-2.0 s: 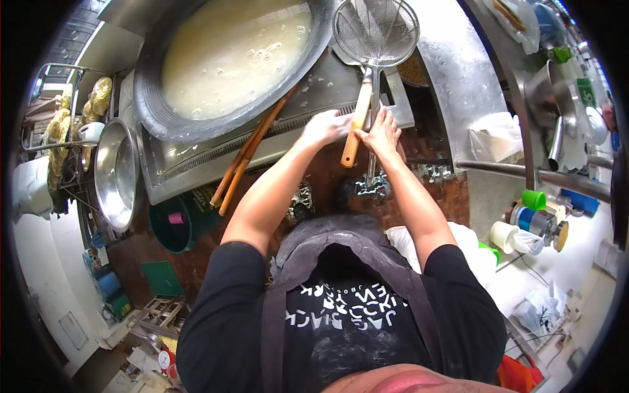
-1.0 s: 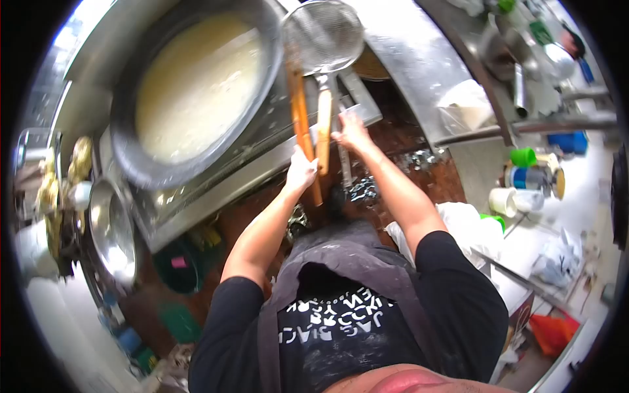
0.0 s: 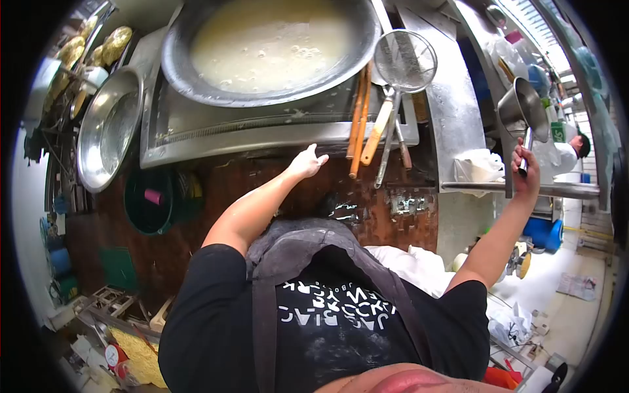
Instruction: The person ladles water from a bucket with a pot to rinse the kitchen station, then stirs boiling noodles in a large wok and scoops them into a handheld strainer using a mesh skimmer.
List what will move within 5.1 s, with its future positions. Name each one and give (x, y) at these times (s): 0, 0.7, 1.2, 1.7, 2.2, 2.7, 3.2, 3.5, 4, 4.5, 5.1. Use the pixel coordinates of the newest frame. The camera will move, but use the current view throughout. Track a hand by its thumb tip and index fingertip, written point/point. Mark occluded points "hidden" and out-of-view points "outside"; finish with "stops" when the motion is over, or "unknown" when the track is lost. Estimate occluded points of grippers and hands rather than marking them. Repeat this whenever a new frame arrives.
steel ladle pot with handle: (522, 111) (147, 145) (80, 197) (67, 205) (142, 208) (174, 184) (177, 185) (176, 189) (126, 214) (66, 216) (82, 178)
left hand: (328, 158)/(312, 145) (154, 166)/(165, 158) (97, 207)/(94, 206) (79, 201)/(79, 206) (145, 214)/(144, 218) (168, 198)/(168, 203) (174, 203)/(176, 206) (174, 205)/(175, 207) (125, 225)/(126, 228) (74, 226)/(74, 227) (84, 195)/(84, 196)
right hand: (524, 149)/(518, 139) (166, 196)/(172, 188) (107, 174)/(106, 172) (116, 131)/(115, 125) (142, 177)/(142, 174) (158, 162)/(156, 156) (157, 164)/(158, 160) (150, 175)/(147, 175) (124, 205)/(123, 205) (88, 198)/(86, 194) (127, 160)/(123, 161)

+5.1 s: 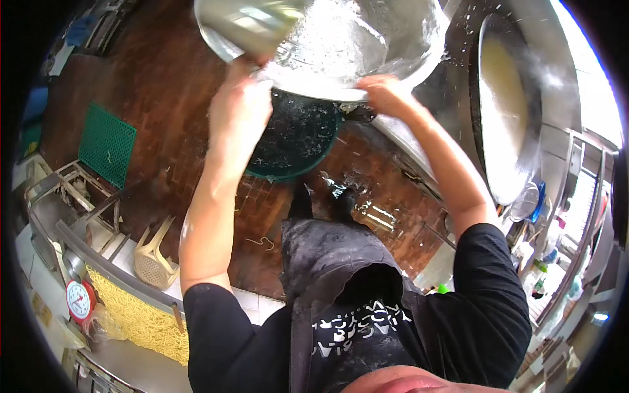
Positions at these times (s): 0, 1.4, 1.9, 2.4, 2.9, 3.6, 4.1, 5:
steel ladle pot with handle: (251, 22) (257, 128) (148, 81) outside (257, 118) (286, 127) (237, 148) outside
left hand: (263, 80)/(253, 77) (277, 166)/(271, 165) (189, 163)/(170, 153) (220, 66)/(213, 58) (271, 143)/(264, 142) (286, 152)/(282, 151) (269, 232)/(250, 218) outside
right hand: (368, 95)/(359, 86) (369, 114)/(373, 96) (244, 66)/(239, 49) (343, 50)/(336, 33) (390, 135)/(404, 113) (389, 137)/(404, 113) (402, 139)/(416, 117) (413, 142)/(424, 121)

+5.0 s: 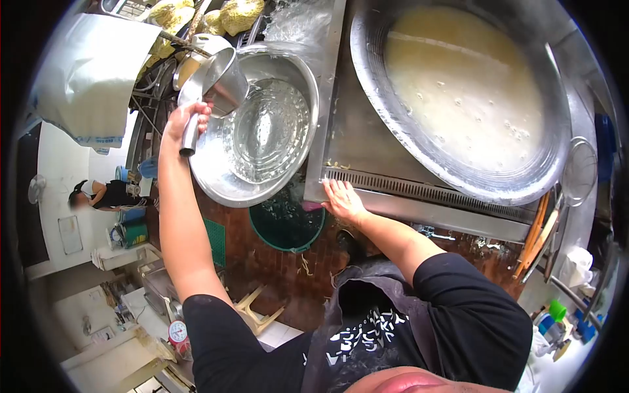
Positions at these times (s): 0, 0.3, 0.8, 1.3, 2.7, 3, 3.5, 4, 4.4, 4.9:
steel ladle pot with handle: (218, 84) (234, 99) (261, 91) (277, 115) (285, 211) (294, 204) (293, 215) (273, 244) (287, 222) (330, 172)
left hand: (203, 104)/(208, 106) (232, 137)/(228, 140) (262, 133)/(256, 134) (283, 163)/(274, 155) (290, 230)/(287, 228) (298, 220)/(297, 220) (293, 240)/(292, 236) (283, 275)/(283, 271) (298, 266)/(291, 263) (331, 220)/(319, 213)
right hand: (325, 204)/(327, 181) (328, 204)/(327, 180) (333, 196)/(330, 179) (321, 113)/(335, 103) (344, 197)/(347, 182) (343, 196)/(348, 182) (343, 198)/(347, 184) (344, 199)/(349, 186) (344, 186)/(343, 181) (360, 160)/(362, 160)

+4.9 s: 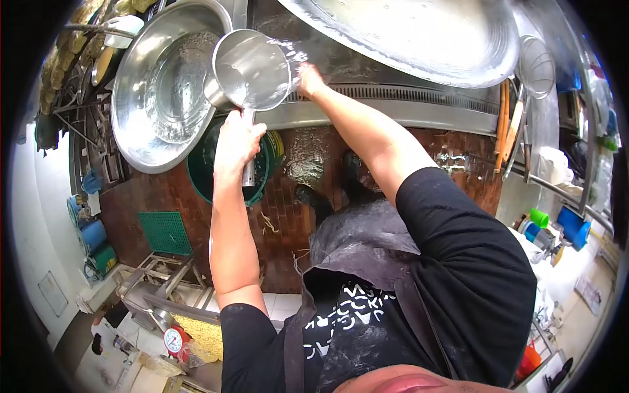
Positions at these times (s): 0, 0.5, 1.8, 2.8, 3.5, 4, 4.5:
steel ladle pot with handle: (250, 72) (271, 58) (163, 208) (206, 231) (232, 171) (241, 171) (239, 167)
left hand: (264, 127)/(249, 126) (285, 109)/(267, 108) (198, 232)/(186, 234) (227, 243)/(227, 248) (243, 182)/(243, 184) (247, 199)/(244, 197) (255, 218)/(248, 215)
right hand: (289, 74)/(291, 75) (385, 84)/(385, 82) (256, 99)/(256, 93) (177, 139)/(180, 127) (275, 112)/(280, 103) stops

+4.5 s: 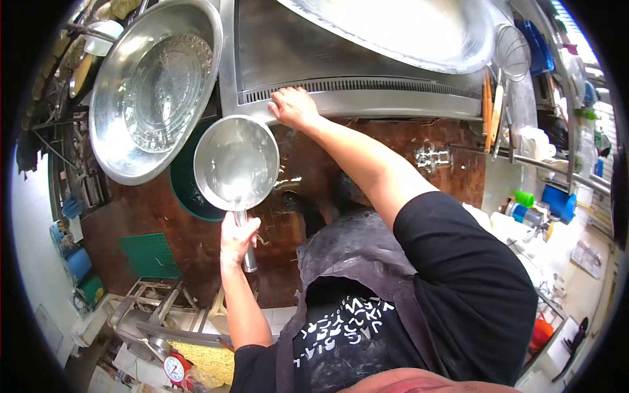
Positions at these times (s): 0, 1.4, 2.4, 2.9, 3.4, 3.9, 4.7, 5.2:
steel ladle pot with handle: (236, 164) (215, 69) (191, 24) (227, 53) (172, 226) (220, 165) (228, 177) (417, 113)
left hand: (258, 219)/(248, 217) (241, 138)/(228, 128) (192, 66)/(188, 66) (234, 117)/(225, 114) (204, 245)/(194, 245) (226, 179)/(221, 181) (253, 223)/(244, 220) (425, 185)/(408, 176)
right hand: (272, 106)/(276, 99) (339, 91)/(343, 91) (339, 93)/(343, 92) (341, 92)/(344, 92) (261, 110)/(269, 100) (254, 110)/(260, 102) (257, 110)/(264, 103) (420, 85)/(417, 86)

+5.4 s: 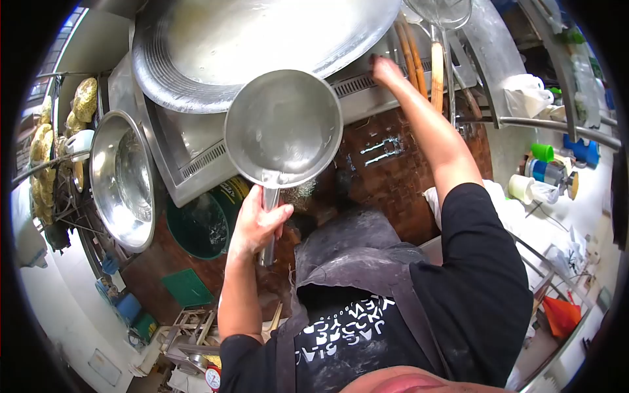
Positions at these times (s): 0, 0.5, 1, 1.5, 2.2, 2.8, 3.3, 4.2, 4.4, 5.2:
steel ladle pot with handle: (283, 129) (336, 43) (357, 34) (366, 28) (378, 22) (401, 6) (404, 9) (380, 10) (311, 13) (200, 307)
left hand: (293, 206)/(280, 194) (330, 109)/(315, 93) (345, 84)/(329, 72) (355, 74)/(337, 58) (366, 62)/(350, 43) (394, 31)/(386, 20) (402, 36)/(393, 24) (364, 33)/(361, 24) (302, 68)/(289, 48) (221, 304)/(219, 308)
right hand: (371, 71)/(372, 67) (381, 75)/(382, 72) (381, 75)/(382, 72) (383, 67)/(384, 63) (367, 53)/(368, 42) (412, 42)/(415, 44) (404, 37)/(407, 33) (383, 65)/(384, 65) (347, 80)/(347, 81) (287, 112)/(292, 107)

